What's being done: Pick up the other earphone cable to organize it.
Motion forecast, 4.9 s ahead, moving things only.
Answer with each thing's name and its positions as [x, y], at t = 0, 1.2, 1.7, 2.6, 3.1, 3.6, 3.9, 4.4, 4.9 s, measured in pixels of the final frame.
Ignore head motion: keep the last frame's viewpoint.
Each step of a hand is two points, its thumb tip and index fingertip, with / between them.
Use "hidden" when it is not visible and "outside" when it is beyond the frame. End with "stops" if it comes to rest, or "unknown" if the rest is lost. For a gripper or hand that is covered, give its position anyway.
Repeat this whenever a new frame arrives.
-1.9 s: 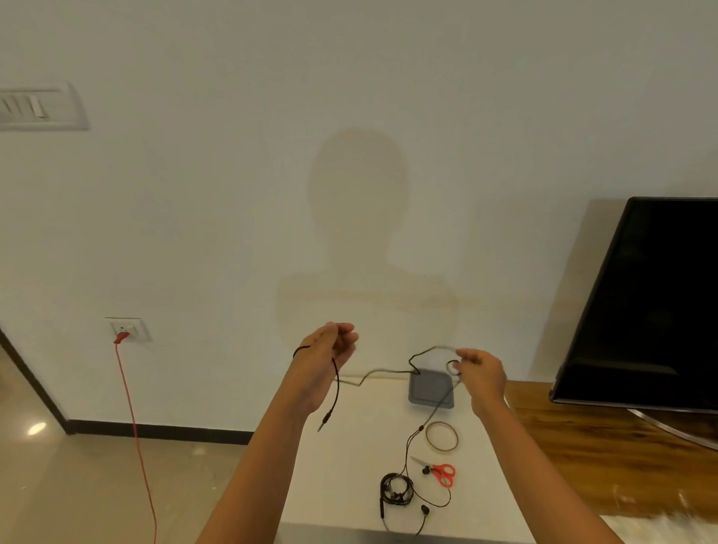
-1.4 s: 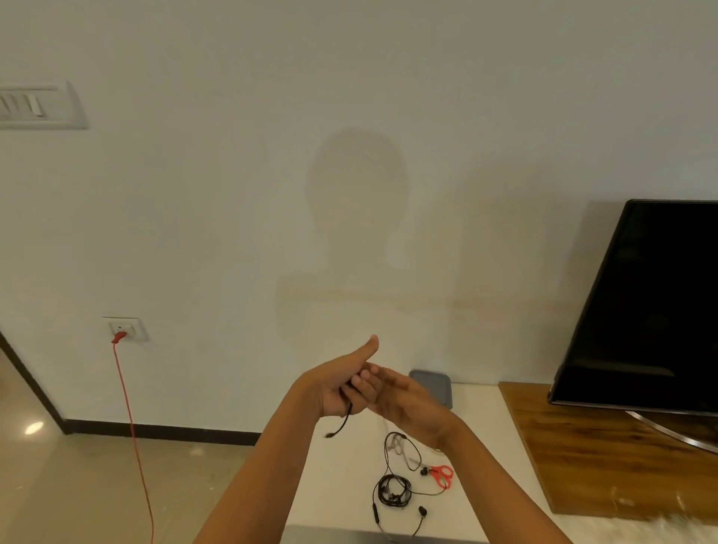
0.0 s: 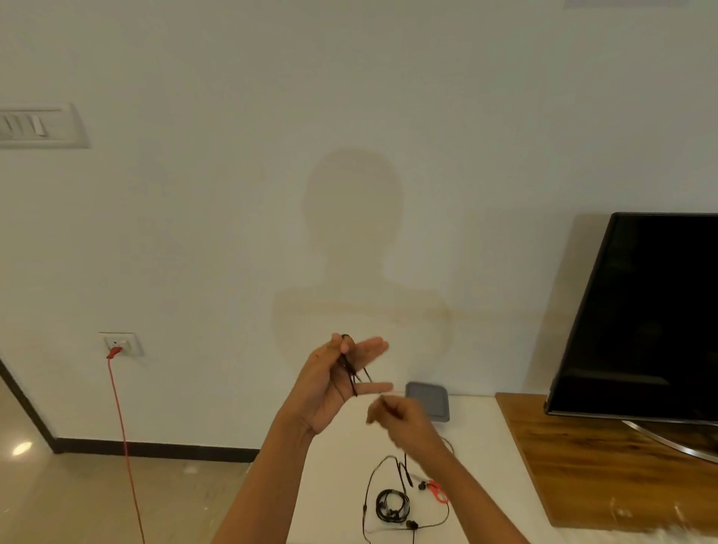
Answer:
black earphone cable: [357, 379] [357, 378] [369, 391] [369, 389] [354, 361] [371, 395] [368, 385] [364, 402] [369, 398]
left hand: [341, 332]/[350, 354] [341, 334]/[359, 347] [374, 368]/[388, 391] [374, 357]/[391, 380] [353, 324]/[365, 343] [377, 364]/[394, 382] [363, 344]/[376, 364] [370, 372]/[389, 391] [360, 358]/[375, 376]
right hand: [372, 413]/[366, 428] [375, 420]/[365, 433] [386, 320]/[379, 338] [380, 323]/[375, 336] [367, 394]/[350, 422] [378, 348]/[383, 351] [377, 394]/[370, 410] [382, 370]/[381, 387] [381, 398]/[366, 402]

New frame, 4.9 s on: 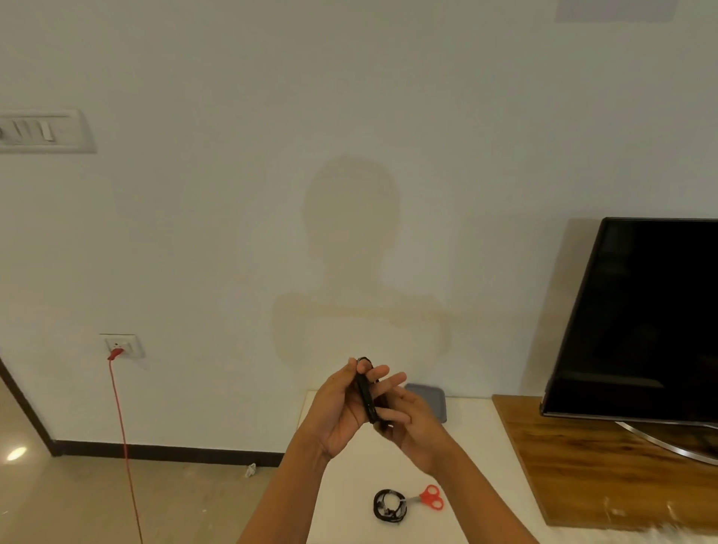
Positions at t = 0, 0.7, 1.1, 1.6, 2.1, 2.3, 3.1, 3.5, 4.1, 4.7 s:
black earphone cable: [367, 395] [368, 391] [367, 392] [362, 390] [369, 390] [368, 396] [363, 408] [362, 403] [369, 422] [359, 395]
left hand: [359, 356]/[372, 373] [353, 362]/[372, 366] [358, 369]/[376, 371] [350, 359]/[371, 356] [372, 377]/[389, 368] [373, 380]/[388, 382] [357, 377]/[373, 386] [348, 375]/[362, 389] [367, 392]/[375, 404] [334, 366]/[348, 387]
right hand: [379, 394]/[364, 398] [375, 409]/[372, 400] [374, 405]/[371, 393] [380, 427]/[379, 421] [380, 405]/[375, 401] [382, 408]/[375, 398] [375, 449]/[367, 444] [413, 416]/[403, 412] [393, 382]/[389, 386] [382, 395]/[366, 411]

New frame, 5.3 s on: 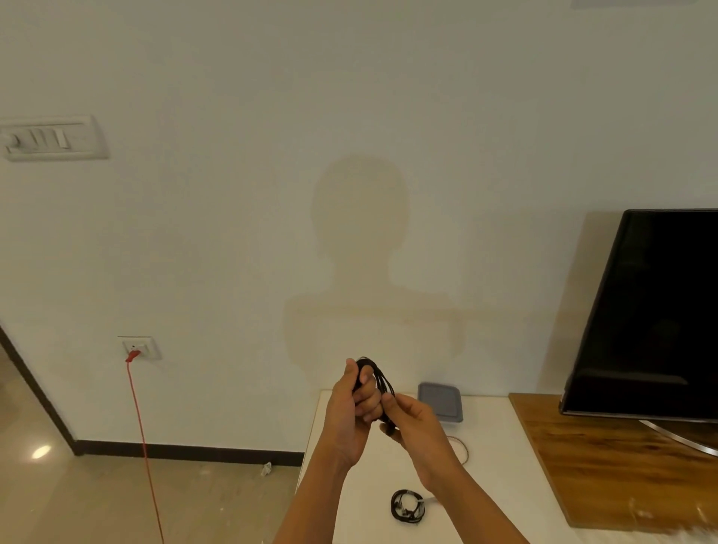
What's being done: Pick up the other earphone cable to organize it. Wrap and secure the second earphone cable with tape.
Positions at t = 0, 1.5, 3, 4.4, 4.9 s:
black earphone cable: [376, 388] [398, 434] [399, 428] [399, 407] [405, 407]
roll of clear tape: [454, 450] hidden [429, 426] [433, 424] [439, 424]
left hand: [350, 361]/[367, 386] [389, 401]/[392, 420] [388, 410]/[393, 425] [418, 385]/[415, 397] [424, 385]/[421, 397]
right hand: [382, 395]/[367, 409] [399, 402]/[398, 409] [432, 437]/[434, 437] [425, 398]/[422, 425] [428, 405]/[421, 425]

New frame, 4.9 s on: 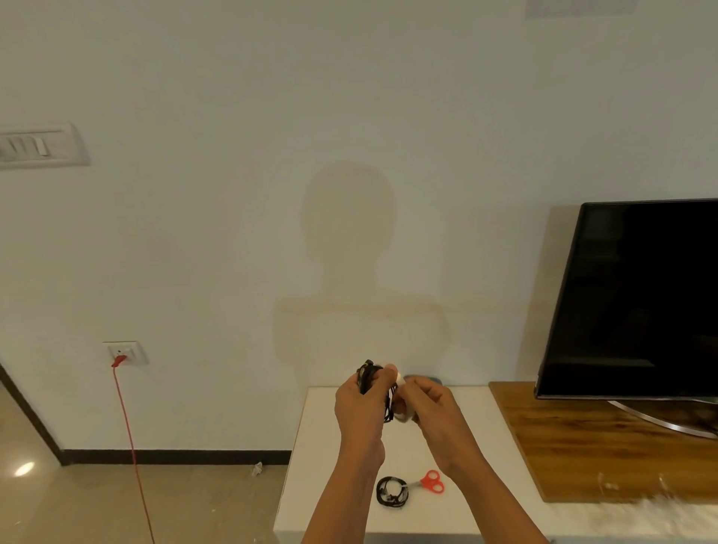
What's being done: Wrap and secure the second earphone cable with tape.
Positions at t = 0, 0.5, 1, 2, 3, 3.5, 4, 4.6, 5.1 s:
black earphone cable: [377, 388] [374, 386] [371, 389] [365, 389] [362, 387] [360, 385] [360, 386] [365, 377] [378, 384]
roll of clear tape: [404, 398] [403, 396] [398, 398] [391, 402] [392, 406] [392, 403] [391, 404] [406, 383] [413, 388]
left hand: [394, 367]/[392, 378] [392, 365]/[389, 381] [388, 367]/[387, 380] [385, 370]/[384, 380] [382, 371]/[381, 382] [381, 370]/[382, 384] [378, 370]/[381, 383] [391, 383]/[381, 369] [393, 384]/[387, 377]
right hand: [398, 385]/[391, 403] [400, 382]/[395, 401] [393, 383]/[383, 399] [392, 385]/[381, 398] [398, 392]/[383, 400] [391, 386]/[378, 397] [390, 389]/[374, 395] [393, 391]/[386, 382] [398, 398]/[392, 395]

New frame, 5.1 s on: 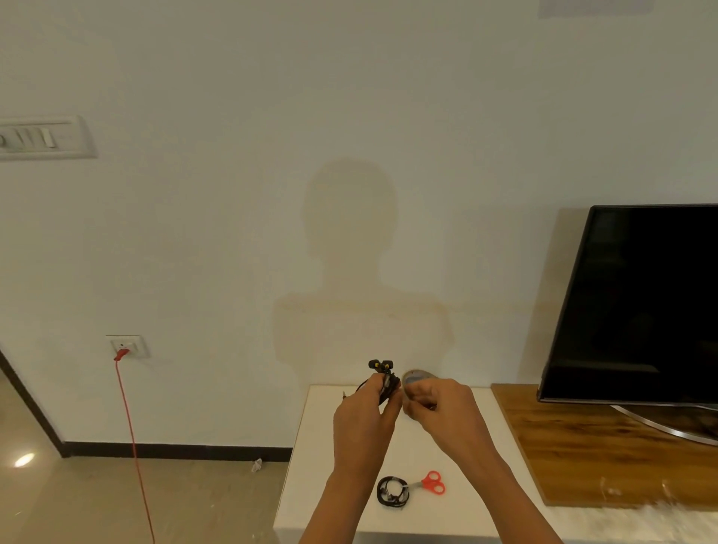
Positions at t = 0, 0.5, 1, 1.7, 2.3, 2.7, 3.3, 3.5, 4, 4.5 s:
black earphone cable: [384, 384] [387, 383] [384, 395] [377, 419] [373, 424] [381, 422] [379, 400] [381, 399] [388, 398] [381, 426]
roll of clear tape: [420, 389] [420, 393] [419, 434] [428, 469] [428, 476] [416, 463] [405, 446] [408, 445] [409, 452] [415, 459]
left hand: [399, 384]/[393, 377] [401, 386]/[394, 373] [396, 405]/[396, 402] [393, 418]/[386, 415] [382, 409]/[388, 414] [367, 404]/[393, 403] [384, 407]/[396, 399] [388, 407]/[400, 400] [384, 402]/[404, 427] [382, 419]/[398, 418]
right hand: [404, 398]/[398, 395] [403, 397]/[402, 395] [410, 413]/[398, 413] [403, 437]/[398, 438] [399, 433]/[395, 437] [398, 420]/[399, 427] [385, 401]/[382, 411] [388, 399]/[387, 410] [385, 408]/[389, 423] [386, 417]/[393, 431]

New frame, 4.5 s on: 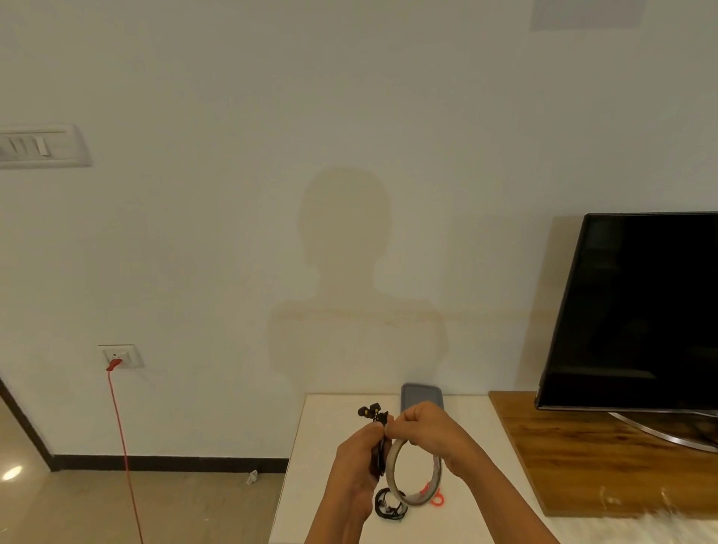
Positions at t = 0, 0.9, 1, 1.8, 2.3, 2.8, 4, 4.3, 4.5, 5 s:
black earphone cable: [378, 437] [371, 448] [372, 451] [368, 433] [373, 449] [371, 469] [368, 482] [368, 482] [367, 482] [367, 469]
roll of clear tape: [413, 471] [420, 477] [417, 479] [413, 449] [399, 441] [393, 448] stops
red-handled scissors: [431, 495] [431, 495] [431, 495] [431, 495] [431, 495] [420, 493] [384, 477] [383, 474] [384, 474] [391, 477]
left hand: [380, 430]/[396, 429] [372, 440]/[386, 439] [375, 443]/[386, 442] [372, 426]/[380, 428] [369, 443]/[379, 446] [367, 465]/[378, 467] [362, 473]/[374, 471] [363, 472]/[373, 469] [363, 472]/[372, 468] [362, 460]/[370, 456]
right hand: [384, 428]/[391, 442] [388, 449]/[384, 463] [389, 448]/[383, 461] [398, 440]/[391, 446] [397, 449]/[384, 447] [423, 486]/[417, 487] [376, 474]/[378, 492] [376, 469]/[375, 484] [377, 473]/[375, 487] [389, 477]/[394, 480]

